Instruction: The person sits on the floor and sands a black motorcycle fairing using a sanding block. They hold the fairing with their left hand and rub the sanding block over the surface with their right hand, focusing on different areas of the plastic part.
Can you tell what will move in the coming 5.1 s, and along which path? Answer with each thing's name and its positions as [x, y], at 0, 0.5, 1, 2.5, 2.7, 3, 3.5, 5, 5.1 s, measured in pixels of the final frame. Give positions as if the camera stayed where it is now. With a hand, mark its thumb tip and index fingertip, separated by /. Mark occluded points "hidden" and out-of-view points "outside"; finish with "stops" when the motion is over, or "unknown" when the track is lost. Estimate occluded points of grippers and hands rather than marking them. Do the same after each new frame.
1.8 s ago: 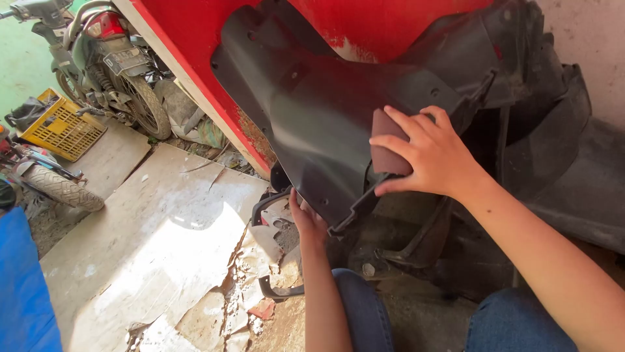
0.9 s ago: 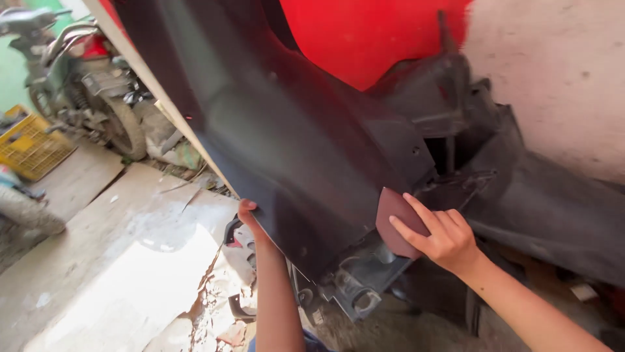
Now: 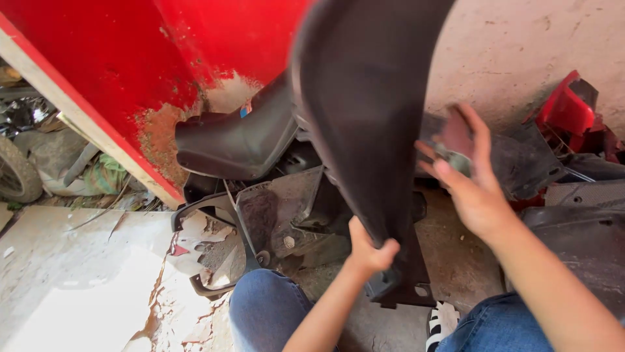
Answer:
black plastic leg-shield fairing: [366, 132] [452, 121] [460, 138] [458, 144] [429, 156] [422, 171] [414, 173] [410, 182] [408, 184]
maroon sandpaper pad: [455, 142] [438, 170] [456, 181] hidden hidden [580, 231] [533, 217] [460, 122] [457, 121]
left hand: [395, 242]/[388, 204] [475, 256]/[458, 225] [433, 217]/[422, 192] [369, 239]/[326, 174] [345, 255]/[299, 205] [345, 287]/[304, 233] [350, 280]/[336, 242] [340, 111]/[323, 101] [340, 110]/[325, 100]
right hand: [432, 169]/[462, 113] [427, 187]/[445, 151] [446, 188]/[463, 162] unknown

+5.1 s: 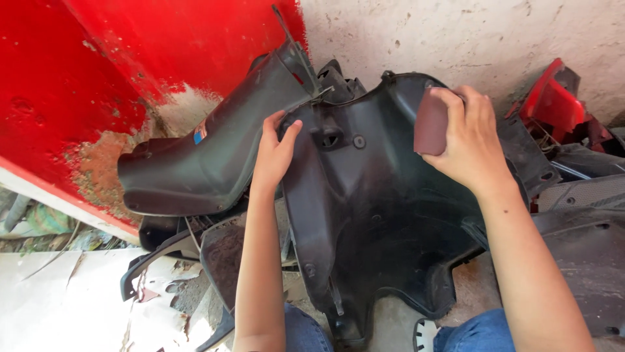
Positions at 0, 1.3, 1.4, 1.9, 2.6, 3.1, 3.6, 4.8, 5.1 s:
black plastic leg-shield fairing: [386, 200] [388, 185] [388, 184] [388, 186] [396, 190] [397, 190] [393, 188] [399, 192] [400, 191]
maroon sandpaper pad: [433, 123] [430, 153] [432, 157] [409, 111] [432, 114] [428, 112] [466, 159] [454, 137] [442, 120]
left hand: [297, 122]/[281, 111] [317, 142]/[286, 112] [317, 142]/[285, 113] [318, 143]/[287, 113] [319, 145]/[290, 116] [319, 145]/[290, 115] [317, 147]/[290, 116] [316, 146]/[293, 119] [321, 147]/[297, 117]
right hand: [423, 154]/[437, 94] [425, 176]/[437, 152] [428, 182]/[439, 156] [402, 133]/[420, 101] [417, 139]/[433, 111] [414, 139]/[425, 109] [445, 180]/[457, 152] [428, 158]/[441, 131] [420, 145]/[437, 118]

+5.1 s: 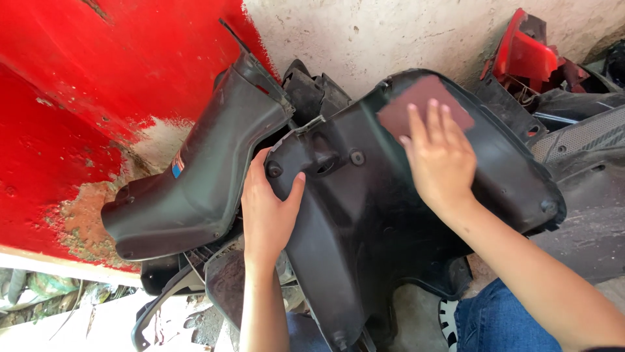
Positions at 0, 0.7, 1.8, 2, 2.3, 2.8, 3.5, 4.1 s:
maroon sandpaper pad: [424, 110] [455, 143] [427, 119] [413, 115] [466, 159] [404, 114] [385, 170] [365, 188]
left hand: [301, 174]/[265, 147] [306, 179]/[258, 153] [320, 188]/[266, 156] [312, 186]/[258, 156] [304, 182]/[253, 156] [318, 192]/[265, 164] [313, 189]/[262, 163] [312, 185]/[264, 162]
right hand: [406, 141]/[418, 109] [433, 171]/[441, 141] [412, 150]/[417, 118] [398, 146]/[404, 112] [448, 184]/[449, 154] [390, 142]/[387, 112] [375, 197]/[371, 164] [374, 220]/[368, 181]

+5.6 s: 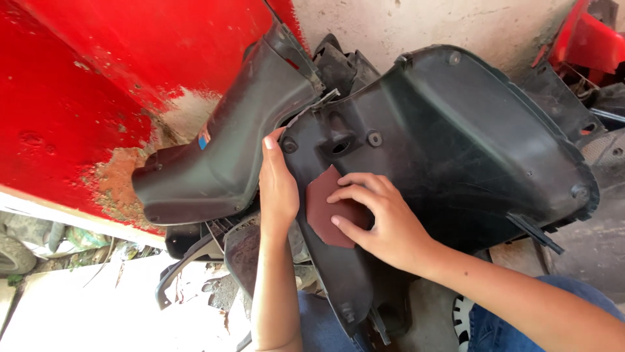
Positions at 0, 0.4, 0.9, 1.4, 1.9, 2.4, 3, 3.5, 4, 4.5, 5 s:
black plastic leg-shield fairing: [420, 188] [420, 190] [429, 190] [431, 189] [431, 194] [448, 219] [416, 174] [402, 179] [405, 189] [416, 190] [398, 202]
maroon sandpaper pad: [334, 206] [325, 205] [316, 183] [326, 209] [315, 206] [314, 202] [314, 190] [308, 189] [294, 176] [321, 204] [286, 227]
left hand: [265, 139]/[288, 129] [259, 143]/[289, 130] [243, 151]/[287, 129] [243, 148]/[284, 128] [244, 142]/[277, 128] [238, 161]/[267, 145] [332, 294]/[298, 251] [310, 266]/[306, 235] [312, 260]/[305, 233] [315, 271]/[303, 235] [289, 284]/[286, 252]
right hand: [339, 223]/[334, 200] [326, 221]/[323, 191] [318, 206]/[320, 168] [328, 223]/[327, 186] [325, 227]/[321, 189] [329, 215]/[313, 194] [351, 205]/[319, 184] [321, 204]/[311, 185] [309, 198]/[300, 180] [332, 232]/[315, 201] [301, 252]/[282, 225]

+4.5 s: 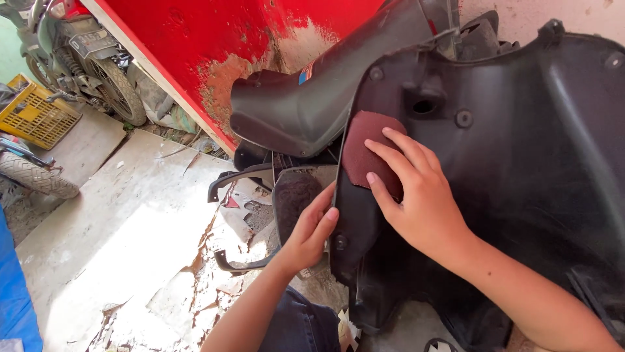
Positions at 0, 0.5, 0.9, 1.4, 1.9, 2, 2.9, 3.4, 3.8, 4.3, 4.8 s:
black plastic leg-shield fairing: [474, 191] [447, 193] [469, 195] [465, 186] [457, 190] [458, 189] [464, 193] [463, 189] stops
maroon sandpaper pad: [372, 151] [333, 157] [362, 150] [360, 160] [357, 169] [364, 159] [353, 188] [354, 177] [366, 153] [369, 129] [366, 146]
left hand: [337, 210]/[344, 179] [311, 207]/[322, 185] [319, 195]/[327, 175] [311, 190]/[330, 175] [285, 186]/[327, 175] [283, 182]/[325, 174] [278, 181]/[323, 172] [281, 179]/[322, 165] [287, 184]/[322, 171] [304, 193]/[321, 170] [304, 193]/[322, 171]
right hand: [368, 181]/[368, 146] [334, 184]/[330, 153] [352, 179]/[356, 147] [352, 181]/[358, 151] [349, 192]/[354, 166] [353, 186]/[358, 161] [347, 203]/[351, 182] [348, 188]/[352, 165] [360, 165]/[365, 143] [366, 141]/[372, 123] [358, 159]/[367, 136]

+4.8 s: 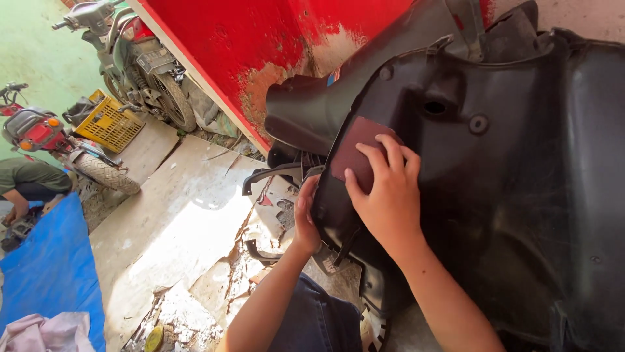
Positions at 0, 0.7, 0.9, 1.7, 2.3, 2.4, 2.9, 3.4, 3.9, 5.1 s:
maroon sandpaper pad: [363, 152] [365, 150] [366, 150] [340, 206] [364, 153] [370, 150] [373, 139] [374, 131] [367, 144] [357, 182]
left hand: [303, 196]/[327, 174] [300, 203]/[328, 175] [301, 204]/[332, 176] [292, 199]/[322, 177] [289, 200]/[322, 174] [291, 203]/[323, 175] [307, 216]/[323, 180] [318, 221]/[325, 178] [313, 215]/[322, 177] [290, 211]/[326, 174]
right hand: [356, 164]/[364, 141] [357, 173]/[367, 146] [360, 167]/[369, 142] [331, 227]/[337, 200] [353, 180]/[362, 152] [358, 176]/[368, 148] [363, 156]/[376, 129] [365, 143]/[373, 121] [361, 159]/[366, 137] [348, 199]/[352, 177]

